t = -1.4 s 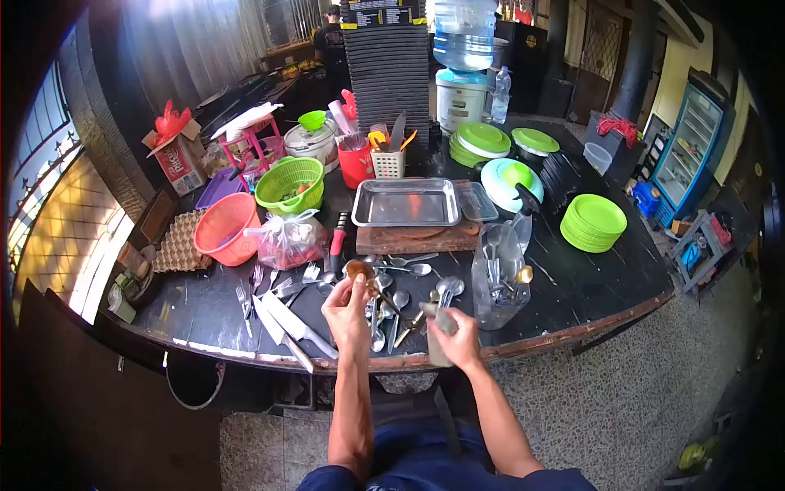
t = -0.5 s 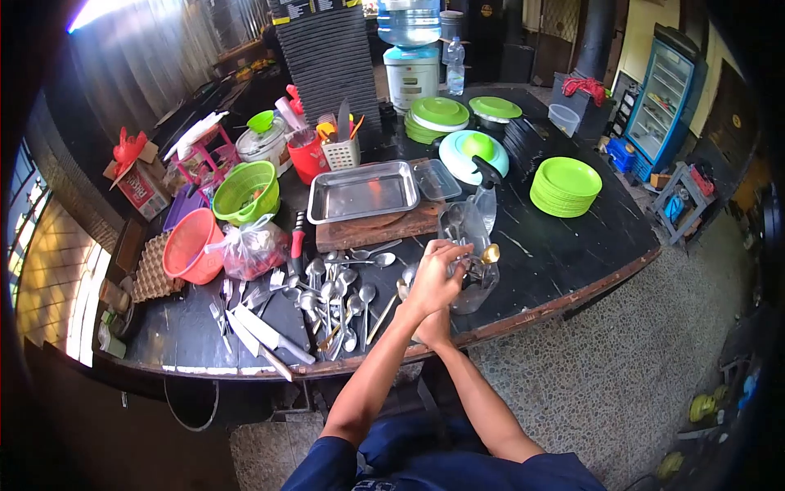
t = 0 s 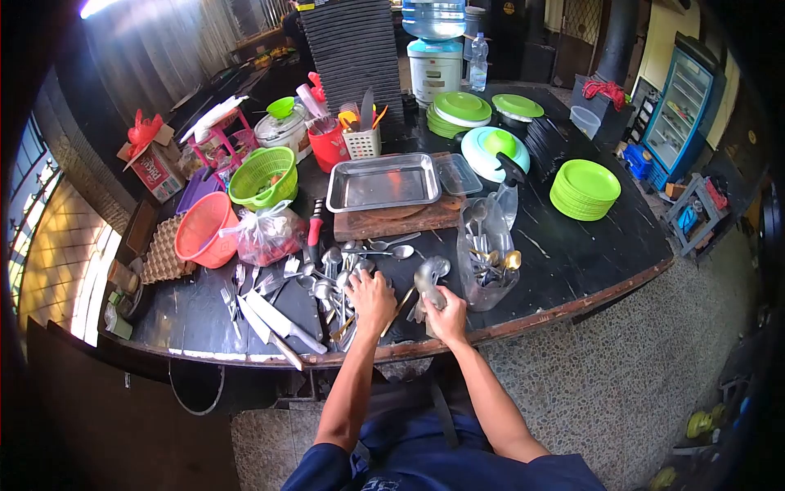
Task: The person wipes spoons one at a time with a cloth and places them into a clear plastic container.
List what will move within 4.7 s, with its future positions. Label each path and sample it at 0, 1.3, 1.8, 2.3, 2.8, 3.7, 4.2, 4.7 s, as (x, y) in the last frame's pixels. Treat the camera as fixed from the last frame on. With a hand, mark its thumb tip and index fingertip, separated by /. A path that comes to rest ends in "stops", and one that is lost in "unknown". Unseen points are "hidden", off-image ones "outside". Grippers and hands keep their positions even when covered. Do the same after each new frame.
gray-beige wiping cloth: (428, 292) (397, 297) (418, 287) (405, 306) (428, 292) (442, 294) (421, 323) (421, 311)
silver spoon: hidden (380, 307) (374, 298) (366, 298) (381, 309) (379, 290) (406, 293) (402, 304)
left hand: (384, 290)/(377, 278) (387, 301)/(387, 280) (373, 294)/(365, 279) (386, 296)/(368, 285) (379, 297)/(388, 296) (377, 289)/(396, 282) (408, 300)/(407, 283) (414, 304)/(414, 297)
right hand: (425, 296)/(432, 290) (409, 300)/(392, 286) (426, 275)/(411, 272) (407, 305)/(404, 285) (424, 293)/(428, 266) (435, 299)/(432, 271) (416, 332)/(411, 313) (415, 306)/(411, 287)

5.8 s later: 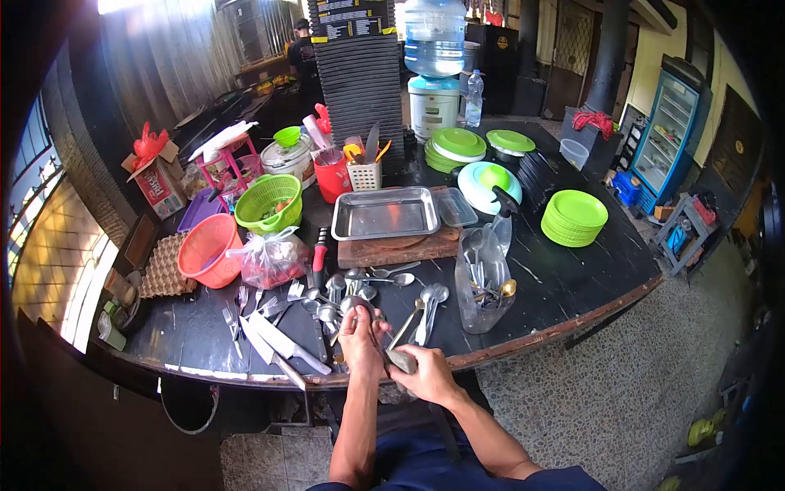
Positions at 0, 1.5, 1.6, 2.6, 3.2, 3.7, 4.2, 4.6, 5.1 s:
gray-beige wiping cloth: (401, 361) (396, 369) (400, 372) (391, 339) (397, 366) (425, 329) (429, 337) (428, 338) (440, 329)
silver spoon: (372, 331) (370, 340) (359, 343) (380, 321) (375, 336) (352, 295) (484, 279) hidden hidden
left hand: (359, 306)/(366, 305) (354, 309)/(350, 299) (326, 308)/(329, 301) (371, 315)/(380, 301) (353, 310)/(355, 304) (344, 289)/(340, 288) (482, 269)/(488, 266) (453, 273)/(462, 255) (430, 298)/(421, 296)
right hand: (391, 366)/(396, 349) (384, 376)/(395, 362) (386, 376)/(392, 364) (397, 358)/(395, 327) (391, 370)/(395, 351) (419, 334)/(424, 319) (418, 337)/(424, 324) (418, 336)/(425, 327) (434, 322)/(440, 320)

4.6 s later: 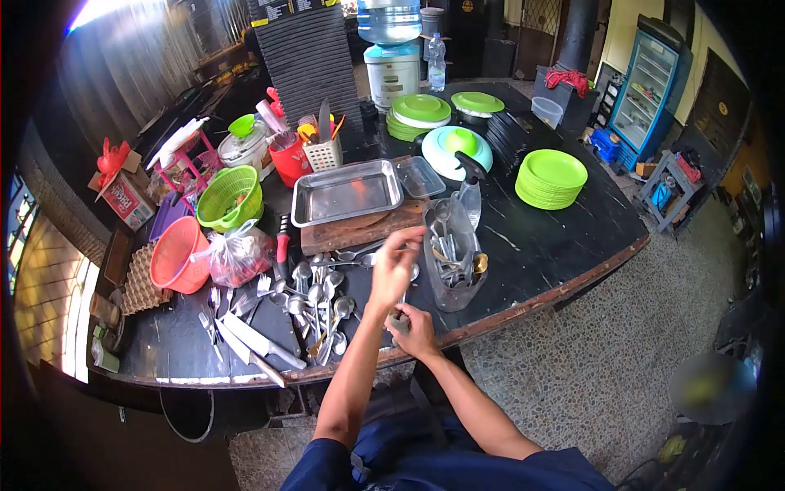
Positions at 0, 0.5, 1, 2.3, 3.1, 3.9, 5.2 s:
gray-beige wiping cloth: (399, 323) (410, 312) (410, 315) (395, 313) (395, 302) (387, 322) (377, 322)
silver spoon: hidden (392, 278) (358, 266) (373, 311) (361, 302) (367, 306) (365, 297)
left hand: (415, 252)/(423, 232) (399, 279)/(389, 278) (361, 267)/(363, 270) (362, 299)/(377, 312) (356, 295)/(368, 307) (371, 307)/(367, 291) (362, 301)/(363, 284)
right hand: (387, 321)/(395, 312) (403, 306)/(410, 302) (403, 306)/(409, 301) (383, 313)/(387, 298) (393, 292)/(396, 285) (371, 313)/(376, 311) (376, 323)/(366, 299)

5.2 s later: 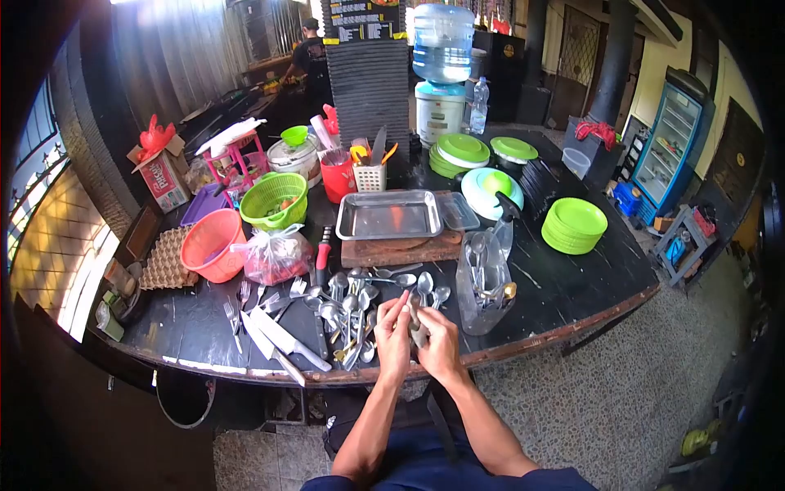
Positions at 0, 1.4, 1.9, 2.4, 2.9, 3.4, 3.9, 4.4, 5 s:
gray-beige wiping cloth: (418, 328) (416, 345) (427, 329) (436, 343) (430, 336) (429, 335) (440, 317) (425, 299) (425, 302)
silver spoon: (408, 306) (400, 323) (431, 257) (490, 288) hidden hidden hidden hidden hidden
long gold spoon: hidden hidden (412, 315) (412, 315) (411, 307) (399, 290) (391, 286) (407, 306) (410, 309)
left hand: (406, 309)/(408, 294) (394, 301)/(395, 302) (409, 247)/(406, 243) (484, 289)/(490, 287) (410, 308)/(406, 298) (394, 299)/(392, 297) (393, 293)/(398, 282) (406, 313)/(409, 308) (408, 314)/(417, 311)
right hand: (416, 329)/(412, 307) (407, 349)/(410, 332) (423, 329)/(429, 320) (427, 341)/(431, 330) (424, 335)/(428, 325) (422, 336)/(425, 324) (434, 308)/(439, 305) (426, 303)/(418, 286) (428, 299)/(424, 278)

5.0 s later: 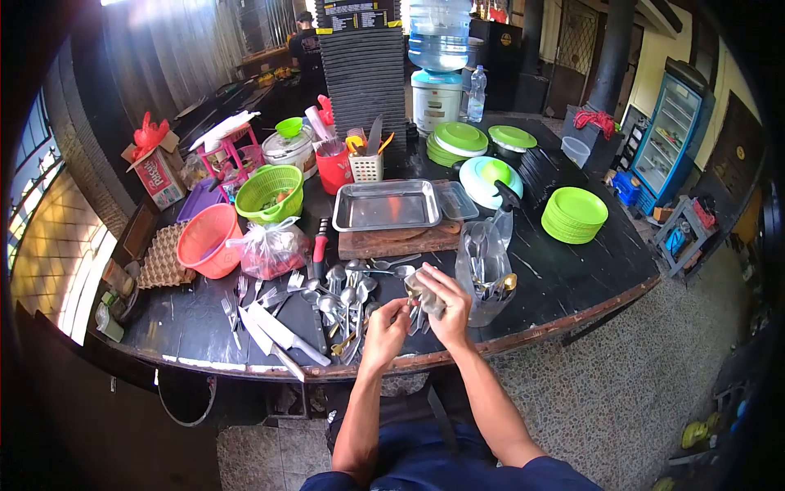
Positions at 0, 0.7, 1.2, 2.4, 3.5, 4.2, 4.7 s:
gray-beige wiping cloth: (424, 295) (423, 316) (408, 348) (396, 373) (410, 350) (429, 332) (434, 325)
long gold spoon: (408, 302) (405, 307) (390, 342) (354, 330) (355, 312) (496, 279) hidden
left hand: (407, 307)/(415, 304) (403, 308)/(393, 303) (374, 297)/(377, 297) (319, 295)/(326, 287) (327, 284)/(327, 294) (486, 278)/(491, 274) (431, 267)/(429, 258)
right hand: (427, 291)/(423, 271) (410, 304)/(406, 306) (390, 338)/(395, 336) (393, 377)/(383, 358) (398, 352)/(406, 343) (417, 326)/(423, 321) (426, 315)/(432, 313)

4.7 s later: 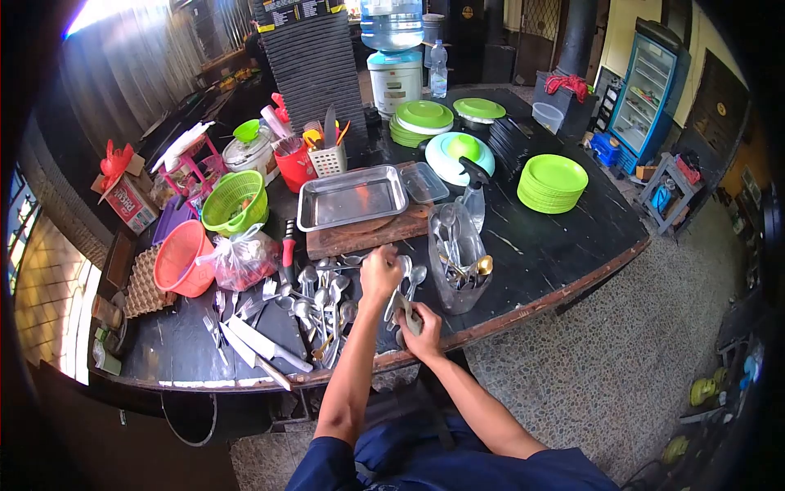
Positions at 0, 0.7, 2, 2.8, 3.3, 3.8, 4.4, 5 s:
gray-beige wiping cloth: (410, 319) (409, 313) (393, 309) (385, 316) (413, 291) (385, 319) (384, 354) (409, 305)
silver spoon: (397, 281) (366, 263) (355, 316) (367, 331) (374, 317) (357, 306) (347, 323) (340, 320)
left hand: (400, 258)/(397, 249) (368, 262)/(364, 261) (353, 293)/(370, 289) (376, 308)/(382, 299) (379, 309)/(380, 302) (369, 300)/(356, 299) (346, 298)/(348, 299) (320, 300)/(318, 308)
right hand: (400, 310)/(406, 307) (403, 306)/(410, 304) (391, 307)/(389, 300) (395, 321)/(380, 306) (414, 287)/(409, 268) (379, 309)/(380, 297) (370, 354)/(374, 345) (404, 291)/(408, 288)

